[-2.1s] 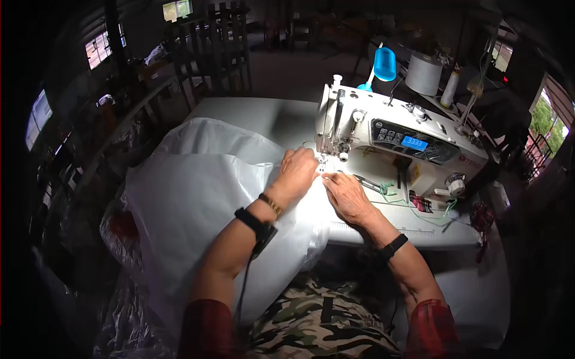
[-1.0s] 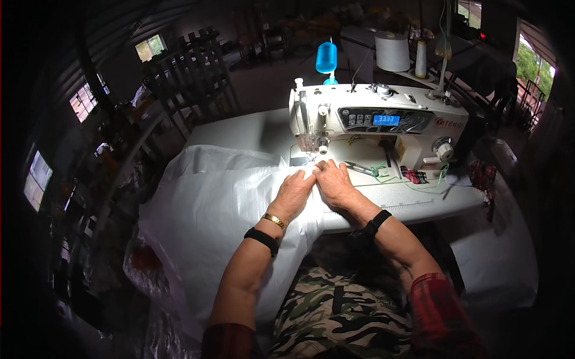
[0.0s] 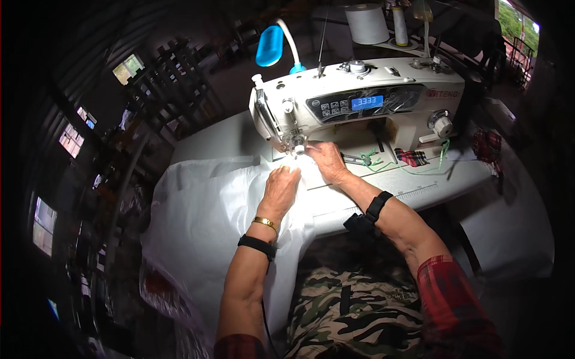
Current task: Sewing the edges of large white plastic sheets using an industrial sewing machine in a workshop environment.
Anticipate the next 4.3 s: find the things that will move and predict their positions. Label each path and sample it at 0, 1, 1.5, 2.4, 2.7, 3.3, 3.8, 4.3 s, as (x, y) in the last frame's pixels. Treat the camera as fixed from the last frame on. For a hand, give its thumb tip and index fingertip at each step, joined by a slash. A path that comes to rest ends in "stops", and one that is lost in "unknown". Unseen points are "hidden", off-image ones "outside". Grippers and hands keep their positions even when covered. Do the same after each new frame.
large white plastic sheet with clear liner: (220, 229) (218, 235) (232, 240) (245, 256) (238, 265) (239, 267) (234, 271) (234, 276)
right hand: (306, 151)/(302, 148) (300, 155)/(304, 156) (297, 261)/(311, 261) (353, 272)/(355, 270) (324, 281)/(321, 284) (342, 246)/(345, 242) (335, 269)/(338, 265) (295, 318)/(302, 316)

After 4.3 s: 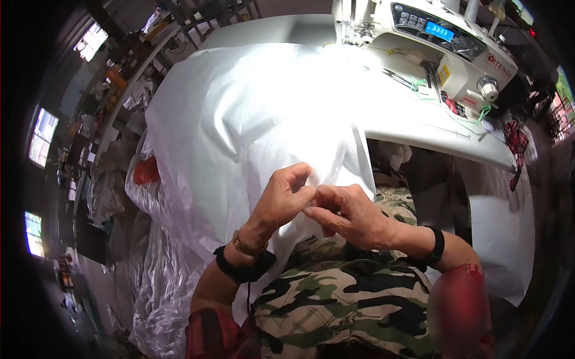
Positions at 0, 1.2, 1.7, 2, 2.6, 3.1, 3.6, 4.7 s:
large white plastic sheet with clear liner: (252, 144) (254, 130) (244, 137) (244, 140) (238, 141) (242, 129) (236, 130) (243, 136)
left hand: (310, 187)/(305, 190) (298, 176)/(295, 180) (315, 188)/(311, 188) (328, 187)/(324, 189) (306, 172)/(292, 184) (327, 178)/(318, 180) (339, 188)/(326, 191) (355, 186)/(345, 187)
right hand: (310, 211)/(317, 212) (280, 220)/(279, 218) (340, 186)/(343, 188) (329, 206)/(330, 215) (326, 193)/(329, 194) (299, 180)/(296, 175) (352, 82)/(359, 86) (352, 86)/(352, 83)

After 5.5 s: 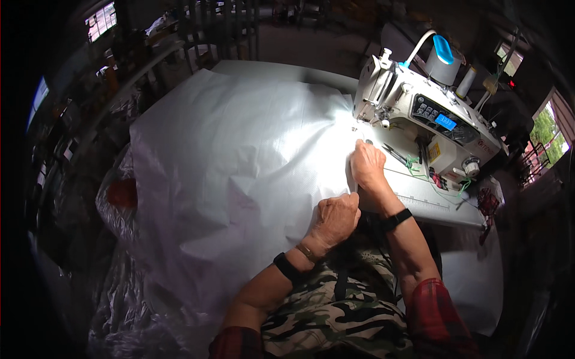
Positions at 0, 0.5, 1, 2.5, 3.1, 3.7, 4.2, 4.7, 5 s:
large white plastic sheet with clear liner: (238, 180) (241, 177) (245, 175) (262, 179) (267, 197) (260, 190) (263, 211) stops
left hand: (354, 205)/(348, 206) (352, 200)/(346, 200) (351, 192)/(344, 188) (302, 253)/(304, 227) (250, 245)/(246, 245) (240, 236)/(236, 228) (320, 294)/(329, 279) (251, 276)/(254, 280) (199, 279)/(203, 281)
right hand: (357, 156)/(358, 153) (352, 154)/(351, 153) (357, 156)/(358, 146) (317, 255)/(316, 263) (355, 261)/(345, 263) (357, 212)/(352, 209) (334, 278)/(326, 281) (337, 263)/(333, 263) (326, 269)/(325, 273)

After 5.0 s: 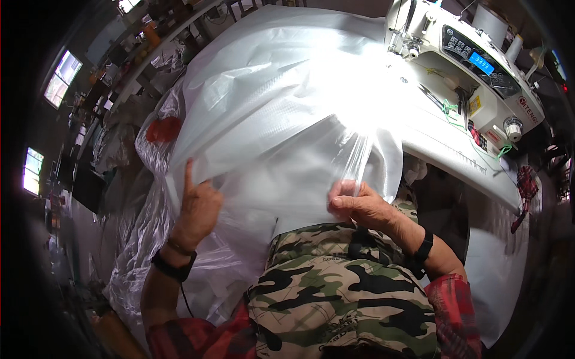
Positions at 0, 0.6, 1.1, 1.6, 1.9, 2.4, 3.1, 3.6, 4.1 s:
large white plastic sheet with clear liner: (280, 126) (281, 118) (283, 119) (282, 114) (285, 109) (289, 104) (295, 101) (281, 120) (293, 117)
left hand: (213, 196)/(217, 199) (220, 200)/(220, 189) (285, 159)/(284, 136) (256, 129)/(247, 100) (252, 113)/(242, 90) (251, 106)/(247, 93) (227, 96)/(223, 95) (304, 209)/(309, 202) (308, 204)/(308, 201)
right hand: (335, 196)/(335, 203) (340, 220)/(343, 232) (342, 224)/(349, 238) (335, 226)/(342, 239) (335, 226)/(342, 239) (332, 225)/(339, 239) (329, 221)/(333, 236) (302, 245)/(313, 245) (286, 253)/(293, 248)

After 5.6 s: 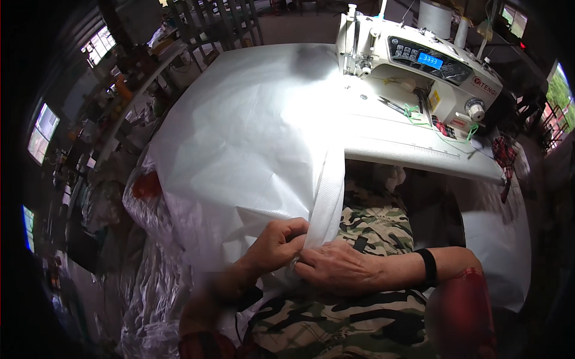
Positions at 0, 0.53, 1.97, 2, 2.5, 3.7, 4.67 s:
large white plastic sheet with clear liner: (247, 157) (251, 146) (246, 145) (247, 146) (245, 141) (241, 145) (243, 148)
left hand: (312, 239)/(318, 239) (287, 224)/(284, 228) (371, 237)/(364, 231) (371, 238)/(364, 231) (356, 232)/(352, 225) (342, 183)/(339, 180) (350, 158)/(346, 155)
right hand: (309, 281)/(309, 268) (340, 182)/(346, 166) (348, 104)/(349, 103) (349, 105)/(350, 105) (351, 126)/(352, 127) (351, 121)/(352, 116) (352, 113)/(354, 111)

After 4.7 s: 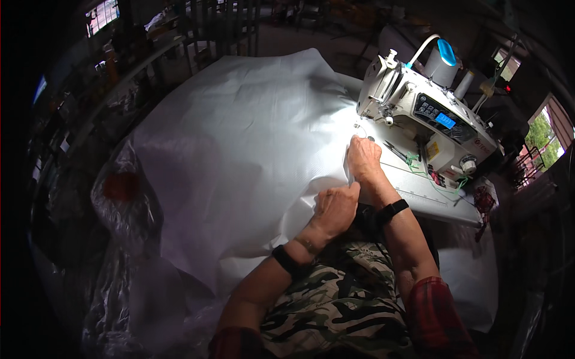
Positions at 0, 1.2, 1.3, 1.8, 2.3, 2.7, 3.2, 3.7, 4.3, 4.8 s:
large white plastic sheet with clear liner: (238, 171) (256, 157) (264, 156) (271, 173) (292, 188) (285, 189) (298, 193) (294, 184) (295, 184) (298, 188)
left hand: (352, 199)/(350, 195) (265, 172)/(264, 149) (267, 172)/(265, 150) (254, 183)/(253, 146) (300, 244)/(312, 224) (331, 239)/(325, 234) (345, 257)/(334, 257) (322, 265)/(321, 258) (318, 253)/(309, 263) (326, 242)/(319, 250)
right hand: (354, 151)/(356, 149) (303, 243)/(297, 247) (311, 244)/(302, 249) (368, 239)/(370, 236) (336, 259)/(334, 249) (357, 229)/(353, 224) (352, 285)/(354, 288) (321, 300)/(326, 288) (340, 301)/(338, 290) (364, 280)/(364, 273)

